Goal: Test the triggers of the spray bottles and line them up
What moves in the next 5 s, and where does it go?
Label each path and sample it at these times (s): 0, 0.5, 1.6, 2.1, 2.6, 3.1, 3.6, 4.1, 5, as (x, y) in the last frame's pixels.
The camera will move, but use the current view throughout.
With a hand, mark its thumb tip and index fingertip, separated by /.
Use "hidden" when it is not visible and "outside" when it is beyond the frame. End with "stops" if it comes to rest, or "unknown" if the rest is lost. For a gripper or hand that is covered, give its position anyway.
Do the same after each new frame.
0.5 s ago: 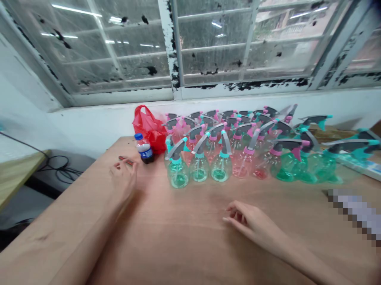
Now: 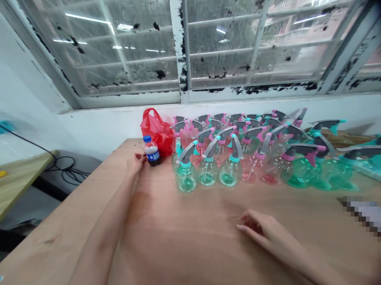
green spray bottle with teal trigger: (177, 158) (177, 158) (163, 206) (264, 254) (303, 229) (290, 211) (287, 208) stops
right hand: (242, 225)/(243, 229) (236, 213)/(236, 215) (182, 178)/(196, 162) (278, 281)/(238, 196) (290, 214)/(277, 200) (275, 193)/(265, 191) (269, 193)/(258, 183) (270, 195)/(259, 181) (272, 188)/(280, 195)

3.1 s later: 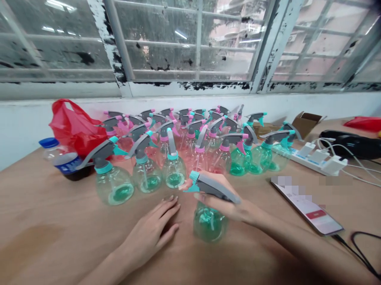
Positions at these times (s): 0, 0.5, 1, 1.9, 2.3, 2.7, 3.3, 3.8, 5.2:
green spray bottle with teal trigger: (211, 217) (207, 214) stops
right hand: (198, 197)/(189, 197) (192, 199)/(183, 188) (192, 201)/(181, 186) (195, 192)/(202, 199) (193, 198)/(193, 194) (195, 197)/(199, 198) (195, 197)/(207, 202) (194, 198)/(190, 191) (196, 195)/(194, 193)

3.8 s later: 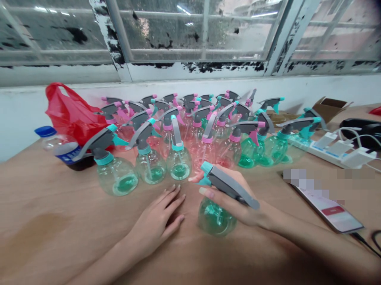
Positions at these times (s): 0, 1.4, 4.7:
green spray bottle with teal trigger: (217, 211) (218, 212) (73, 183)
green spray bottle with teal trigger: (117, 174) (117, 174) (207, 221)
left hand: (181, 215)/(185, 197) (182, 215)/(186, 197) (199, 246)/(197, 200)
right hand: (202, 194)/(197, 185) (204, 190)/(202, 187) (201, 204)/(184, 185)

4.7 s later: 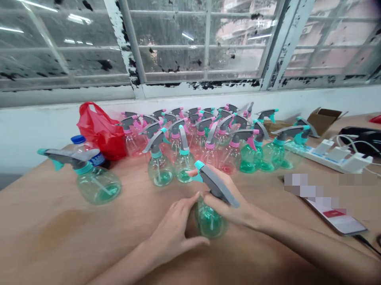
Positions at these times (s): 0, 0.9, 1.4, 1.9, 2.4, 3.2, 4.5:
green spray bottle with teal trigger: (211, 212) (207, 197) (208, 198) (209, 198) (207, 193) (209, 198) (211, 198)
left hand: (205, 241)/(202, 198) (177, 218)/(184, 203) stops
right hand: (206, 197)/(191, 179) (206, 188)/(188, 176) (205, 187)/(197, 183) (207, 187)/(191, 177) (203, 190)/(192, 178) (199, 184)/(197, 181) (200, 181)/(207, 183)

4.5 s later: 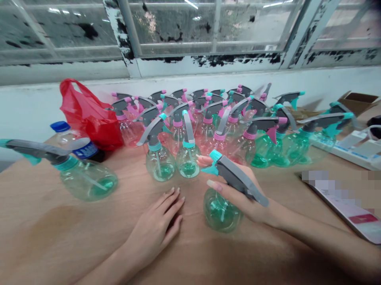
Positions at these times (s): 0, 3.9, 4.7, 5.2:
green spray bottle with teal trigger: (223, 206) (89, 179) stops
green spray bottle with teal trigger: (160, 162) (160, 162) (146, 161) (143, 164)
green spray bottle with teal trigger: (189, 158) (189, 158) (167, 162) (162, 165)
left hand: (179, 215)/(186, 200) outside (134, 174)/(134, 159) (140, 167)/(139, 154)
right hand: (210, 185)/(219, 187) (183, 179)/(193, 176) (163, 172)/(177, 150) (165, 183)/(175, 152)

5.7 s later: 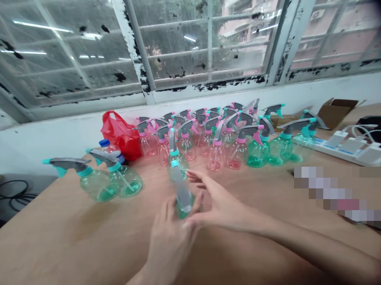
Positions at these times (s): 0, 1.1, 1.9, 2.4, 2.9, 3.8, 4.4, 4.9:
right hand: (184, 222)/(187, 174) (210, 177)/(209, 178) (212, 180)/(203, 168) (212, 181)/(202, 164) (212, 177)/(209, 174) (213, 178)/(203, 166) (213, 178)/(208, 172) (214, 177)/(207, 167)

